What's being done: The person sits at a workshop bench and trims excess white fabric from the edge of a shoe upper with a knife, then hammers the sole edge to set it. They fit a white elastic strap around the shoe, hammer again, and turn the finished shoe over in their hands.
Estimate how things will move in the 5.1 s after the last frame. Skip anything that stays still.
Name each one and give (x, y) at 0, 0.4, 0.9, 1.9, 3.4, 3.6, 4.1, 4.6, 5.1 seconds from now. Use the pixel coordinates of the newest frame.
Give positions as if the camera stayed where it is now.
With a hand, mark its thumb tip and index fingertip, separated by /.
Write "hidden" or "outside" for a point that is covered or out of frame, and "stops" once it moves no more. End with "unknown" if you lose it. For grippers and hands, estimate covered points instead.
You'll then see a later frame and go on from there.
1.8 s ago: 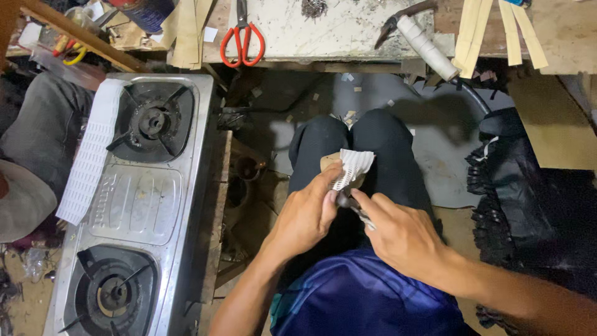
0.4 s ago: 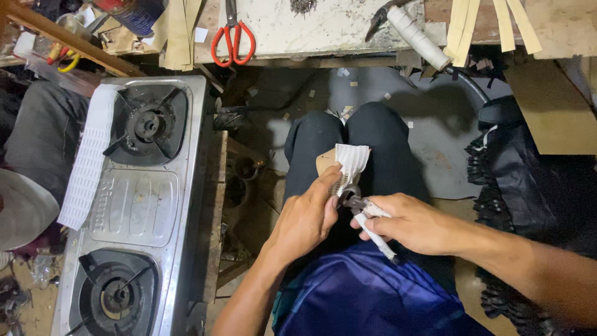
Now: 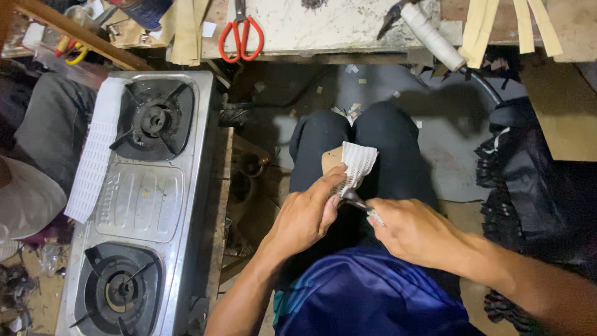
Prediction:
white knit shoe on a wooden last: (348, 169) (343, 167) (339, 170) (354, 180) (363, 183) (363, 184) (365, 184) stops
metal pincers with white-wrapped handles: (363, 206) (352, 201) (382, 207) (361, 233) stops
hammer with white-wrapped handle: (427, 34) (427, 34) (427, 34) (427, 34) (548, 187) (400, 161) (408, 154) (415, 144) (429, 92)
left hand: (333, 199)/(338, 174) (322, 184)/(328, 166) (314, 182)/(320, 162) (349, 139)/(342, 137) (362, 131)/(376, 138) (350, 116)/(377, 136) (351, 117)/(381, 138) (343, 117)/(383, 129) (360, 113)/(386, 130)
right hand: (370, 225)/(374, 218) (358, 216)/(357, 205) (368, 210)/(362, 199) (430, 93)/(439, 81) (477, 201)/(462, 194) (396, 170)/(408, 154) (411, 178)/(418, 154) (411, 169)/(417, 145) (423, 119)/(437, 105)

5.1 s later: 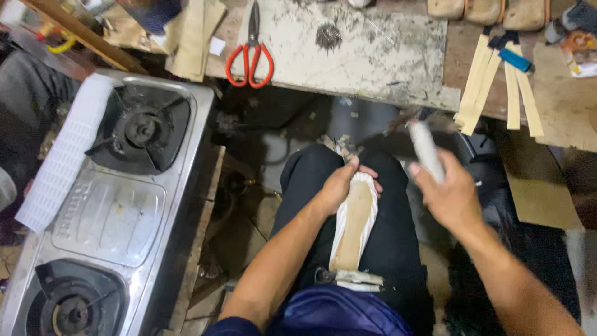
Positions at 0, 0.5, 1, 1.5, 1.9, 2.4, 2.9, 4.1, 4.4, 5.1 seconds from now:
white knit shoe on a wooden last: (355, 222) (354, 219) (358, 219) (347, 231) (359, 237) (343, 248) (370, 271) (364, 244) (354, 238) (349, 235)
metal pincers with white-wrapped handles: (347, 279) (347, 279) (342, 281) (394, 308) (425, 334) stops
hammer with white-wrapped handle: (425, 149) (424, 92) (434, 104) stops
left hand: (357, 154)/(379, 174) (360, 151)/(379, 171) (365, 156)/(380, 170) (339, 172)/(356, 175) (313, 158)/(340, 155) (304, 175)/(330, 181) (346, 238)/(356, 200) (364, 249)/(375, 204) (359, 234)/(360, 183) (355, 227)/(350, 183)
right hand: (417, 173)/(430, 160) (421, 113)/(430, 85) (356, 287)/(360, 272) (400, 298)/(400, 283) (390, 274)/(367, 243) (351, 318)/(370, 271) (360, 301)/(381, 237) (364, 244)/(373, 212) (362, 285)/(377, 236) (371, 282)/(379, 254)

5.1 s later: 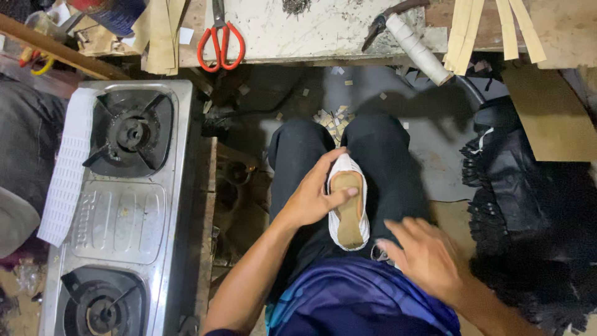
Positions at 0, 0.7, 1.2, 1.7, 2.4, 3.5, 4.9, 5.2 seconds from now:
white knit shoe on a wooden last: (348, 203) (374, 207) (395, 202) (380, 196) (376, 196) (364, 246) (356, 149) (361, 149)
metal pincers with white-wrapped handles: (384, 256) (440, 240) (550, 255) (456, 196) (419, 190) (389, 256) (346, 170) (370, 164)
left hand: (353, 193)/(342, 151) (378, 204)/(371, 154) (397, 220)/(399, 169) (388, 201)/(382, 153) (372, 188)/(371, 153) (352, 249)/(351, 201) (340, 168)/(349, 148) (347, 165)/(359, 142)
right hand: (379, 246)/(384, 218) (408, 249)/(400, 236) (443, 252)/(431, 250) (409, 214)/(401, 199) (387, 209)/(387, 200) (384, 276)/(388, 255) (369, 195)/(364, 169) (376, 193)/(373, 166)

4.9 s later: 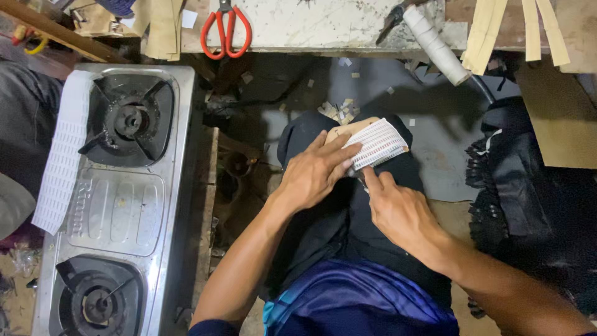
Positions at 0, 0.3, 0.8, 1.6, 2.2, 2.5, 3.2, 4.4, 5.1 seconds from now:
white knit shoe on a wooden last: (364, 147) (369, 148) (368, 148) (364, 148) (357, 148) (357, 148) (354, 146) (365, 167) (353, 182)
metal pincers with white-wrapped handles: (363, 179) (375, 179) (390, 171) (408, 171) (379, 169) (367, 173) (366, 171) (369, 203) (371, 199)
left hand: (347, 167)/(357, 146) (354, 164)/(368, 140) (362, 159)/(373, 134) (357, 153)/(366, 124) (336, 163)/(346, 137) (332, 174)/(346, 133) (330, 171)/(345, 130) (374, 163)/(384, 123) (360, 158)/(360, 127)
right hand: (374, 196)/(371, 168) (382, 194)/(380, 166) (392, 187)/(389, 165) (396, 171)/(402, 161) (378, 183)/(390, 187) (369, 184)/(377, 182) (363, 185)/(375, 189) (371, 215)/(360, 206) (368, 203)/(368, 191)

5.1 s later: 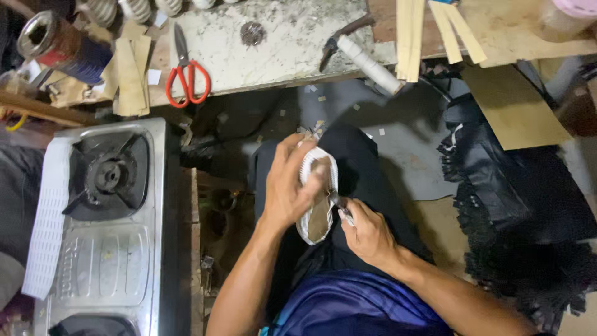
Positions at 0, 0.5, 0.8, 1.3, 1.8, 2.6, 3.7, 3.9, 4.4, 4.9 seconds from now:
white knit shoe on a wooden last: (318, 196) (286, 206) (294, 212) (295, 184) (320, 169) (326, 166) (327, 159) (327, 161) stops
metal pincers with white-wrapped handles: (342, 209) (368, 141) (310, 57) (358, 180) (332, 206) (337, 205) (367, 184) (352, 170) (352, 165) (335, 182)
left hand: (320, 173)/(314, 145) (268, 191)/(258, 166) (286, 207)/(273, 180) (271, 191)/(249, 178) (300, 209)/(301, 176) (314, 187)/(313, 162) (309, 175)/(310, 151) (308, 175)/(309, 151) (305, 211)/(284, 169) (306, 200)/(286, 166)
right hand: (340, 214)/(339, 202) (375, 151)/(379, 147) (320, 72)/(321, 65) (357, 192)/(350, 177) (335, 217)/(330, 202) (338, 217)/(338, 205) (352, 186)/(358, 181) (349, 182)/(356, 178) (350, 173)/(359, 175) (334, 192)/(343, 192)

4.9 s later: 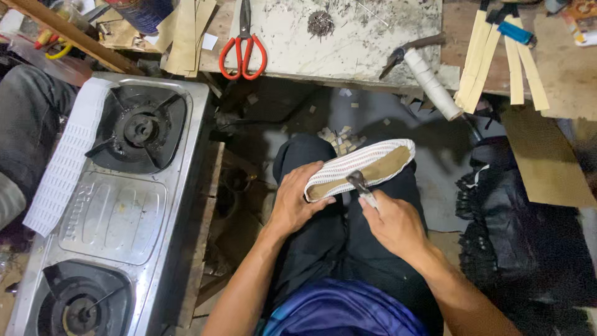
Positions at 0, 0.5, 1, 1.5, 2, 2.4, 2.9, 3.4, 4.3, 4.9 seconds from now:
white knit shoe on a wooden last: (359, 171) (364, 183) (337, 186) (340, 230) (343, 227) (367, 234) (359, 241) (352, 240) (352, 234) (365, 233)
metal pincers with white-wrapped handles: (365, 191) (417, 196) (423, 183) (373, 73) (385, 189) (410, 218) (392, 225) (383, 232) (373, 229) (390, 210)
left hand: (331, 202)/(321, 164) (329, 218)/(337, 186) (306, 214)/(299, 175) (323, 210)/(327, 189) (323, 171)/(338, 181) (374, 179)/(382, 191) (368, 187)/(374, 199) (356, 201)/(364, 201) (349, 181)/(361, 181) (378, 216)/(387, 172)
right hand: (362, 201)/(370, 203) (421, 202)/(417, 190) (419, 191)/(417, 176) (380, 90)/(382, 85) (387, 195)/(379, 198) (408, 232)/(406, 232) (394, 238)/(404, 237) (392, 245)/(381, 232) (371, 234)/(379, 242) (419, 226)/(399, 195)

